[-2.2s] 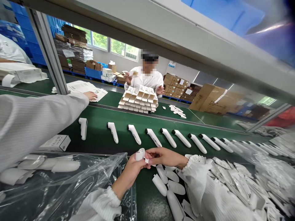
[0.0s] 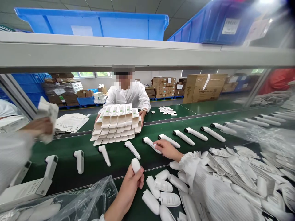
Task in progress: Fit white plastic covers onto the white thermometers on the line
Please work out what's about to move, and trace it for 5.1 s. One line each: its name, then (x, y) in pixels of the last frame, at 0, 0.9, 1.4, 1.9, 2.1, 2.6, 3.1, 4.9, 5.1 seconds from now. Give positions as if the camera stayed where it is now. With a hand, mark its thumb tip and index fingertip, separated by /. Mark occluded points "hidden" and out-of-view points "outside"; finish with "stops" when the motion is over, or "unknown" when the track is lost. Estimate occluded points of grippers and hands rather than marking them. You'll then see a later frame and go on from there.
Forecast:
white plastic cover: (136, 165) (148, 166) (159, 150) (164, 151) (167, 149) (165, 148) (199, 142) stops
white plastic cover: hidden hidden (153, 190) (154, 187) (147, 180) (157, 172) (159, 176) (152, 172) (160, 172)
left hand: (143, 165)/(142, 169) (151, 171)/(149, 167) (155, 193)/(159, 181) (159, 194)/(158, 179) (151, 182)/(153, 179) (157, 170)/(156, 165) (159, 188)/(168, 179) (150, 174)/(157, 173) (157, 166)/(161, 167)
right hand: (155, 146)/(153, 145) (152, 164)/(150, 164) (161, 148)/(161, 150) (169, 149)/(165, 148) (171, 152)/(166, 147) (165, 157)/(163, 152) (160, 152)/(156, 148) (177, 149)/(172, 144) (179, 148)/(174, 145)

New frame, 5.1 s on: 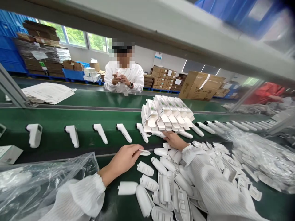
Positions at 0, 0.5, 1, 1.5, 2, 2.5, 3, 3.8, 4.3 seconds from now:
white plastic cover: (145, 152) (159, 147) (157, 132) (155, 129) (160, 127) (165, 121) stops
white plastic cover: (145, 169) (145, 169) (148, 168) (142, 151) (154, 139) (160, 131) (162, 126) (175, 127) (175, 127)
white plastic cover: hidden hidden hidden hidden hidden (163, 148) (164, 147) (159, 133) (162, 128)
left hand: (141, 148)/(144, 150) (149, 149)/(157, 151) (143, 175)/(152, 172) (138, 156)/(139, 160) (152, 143)/(154, 138) (155, 154)/(161, 154) (157, 157)/(166, 152) (147, 141)/(148, 140) (144, 136)/(143, 134)
right hand: (164, 136)/(161, 133) (162, 139)/(159, 140) (161, 137)/(159, 134) (161, 135)/(158, 129) (160, 132)/(159, 128) (163, 134)/(159, 129) (164, 138)/(161, 132) (162, 134)/(160, 131) (164, 131)/(163, 127)

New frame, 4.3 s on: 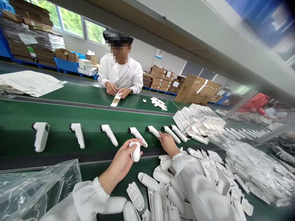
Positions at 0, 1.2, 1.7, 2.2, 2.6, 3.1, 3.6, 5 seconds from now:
white plastic cover: (158, 135) (176, 139) (176, 139) hidden hidden hidden hidden hidden
white plastic cover: (136, 151) (155, 136) (166, 141) (166, 141) hidden hidden hidden hidden
white plastic cover: hidden (140, 152) (144, 151) (145, 137) (149, 141) (149, 141) (149, 141) hidden
white plastic cover: (136, 196) (136, 196) (136, 196) (133, 184) (131, 175) (137, 141) (142, 136) (161, 141)
white plastic cover: (115, 205) (115, 205) (115, 205) (115, 205) (115, 205) (120, 202) (127, 199) (137, 139)
left hand: (138, 144)/(138, 142) (139, 149)/(139, 150) (132, 171)/(145, 163) unknown
right hand: (159, 137)/(159, 133) (158, 139)/(156, 134) (144, 152)/(141, 148) (147, 139)/(145, 132) (130, 168)/(125, 150) (139, 140)/(136, 139) (144, 139)/(143, 133) (137, 141)/(137, 134)

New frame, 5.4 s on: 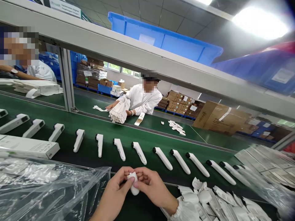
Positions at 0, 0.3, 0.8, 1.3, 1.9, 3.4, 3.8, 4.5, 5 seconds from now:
white plastic cover: (134, 183) (146, 164) (149, 152) (155, 153) (192, 168) hidden hidden hidden hidden
white plastic cover: hidden hidden hidden (133, 181) (163, 155) (185, 161) hidden hidden hidden
white plastic cover: hidden hidden hidden hidden (141, 176) (166, 158) (173, 156) (173, 156) hidden
white plastic cover: hidden hidden hidden hidden (168, 206) (173, 213) (161, 186) (172, 162) (176, 165)
left hand: (133, 174)/(134, 171) (145, 210)/(147, 187) unknown
right hand: (133, 185)/(131, 173) (145, 163)/(144, 159) (152, 156)/(150, 150) (148, 162)/(148, 157) (166, 159)/(164, 151) (170, 162)/(168, 154) (165, 162)/(164, 163) (169, 162)/(169, 161) (175, 164)/(175, 159)

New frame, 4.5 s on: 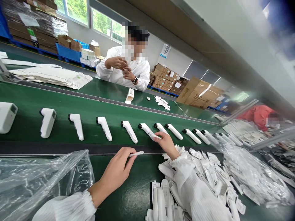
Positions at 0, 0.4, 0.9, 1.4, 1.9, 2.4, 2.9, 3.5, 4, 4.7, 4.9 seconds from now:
white plastic cover: (156, 137) (160, 138) (161, 133) (165, 131) (173, 134) hidden hidden hidden hidden hidden hidden
white plastic cover: (136, 154) (136, 153) (143, 152) (155, 153) (161, 135) (166, 135) (173, 135) hidden hidden hidden hidden
bunch of white plastic covers: hidden hidden (159, 201) (159, 201) (160, 190) (149, 187) (132, 173) (135, 153) (141, 145) (144, 146) (146, 146)
white plastic cover: hidden hidden hidden hidden hidden hidden (157, 179) (164, 135) (174, 133) stops
white plastic cover: hidden hidden hidden hidden hidden hidden hidden hidden (152, 142) (160, 136) (161, 134)
left hand: (135, 156)/(136, 156) (136, 155)/(136, 156) (141, 154)/(143, 148) (150, 151)/(149, 150) outside/(181, 209) (149, 206)/(153, 201) (139, 173)/(140, 168) (136, 147)/(138, 144) (146, 141)/(143, 141) (148, 143)/(146, 141) (149, 144)/(146, 141)
right hand: (153, 137)/(153, 136) (159, 138)/(159, 133) (160, 135)/(162, 136) (160, 133)/(161, 129) (161, 138)/(158, 132) (161, 137)/(161, 129) (148, 193)/(147, 177) (162, 138)/(158, 132) (153, 138)/(152, 138) (162, 139)/(159, 133) (161, 137)/(159, 132)

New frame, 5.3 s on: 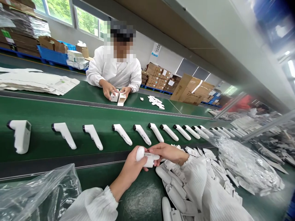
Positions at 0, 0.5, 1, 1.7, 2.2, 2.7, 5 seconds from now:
bunch of white plastic covers: (146, 157) (139, 152) (136, 147) (133, 149) (135, 149) (139, 156) hidden
white plastic cover: (153, 157) (155, 139) (160, 137) hidden hidden hidden hidden
white plastic cover: hidden hidden (141, 145) (159, 138) (154, 135) (161, 137) hidden
left hand: (149, 156)/(147, 152) (141, 149)/(141, 146) (140, 149)/(138, 143) (137, 148)/(135, 143) (142, 151)/(139, 141) (144, 151)/(144, 153) unknown
right hand: (151, 149)/(147, 156) (156, 141)/(153, 135) (145, 145)/(145, 142) (159, 137)/(161, 135) (156, 137)/(154, 132) (145, 155)/(142, 146) unknown

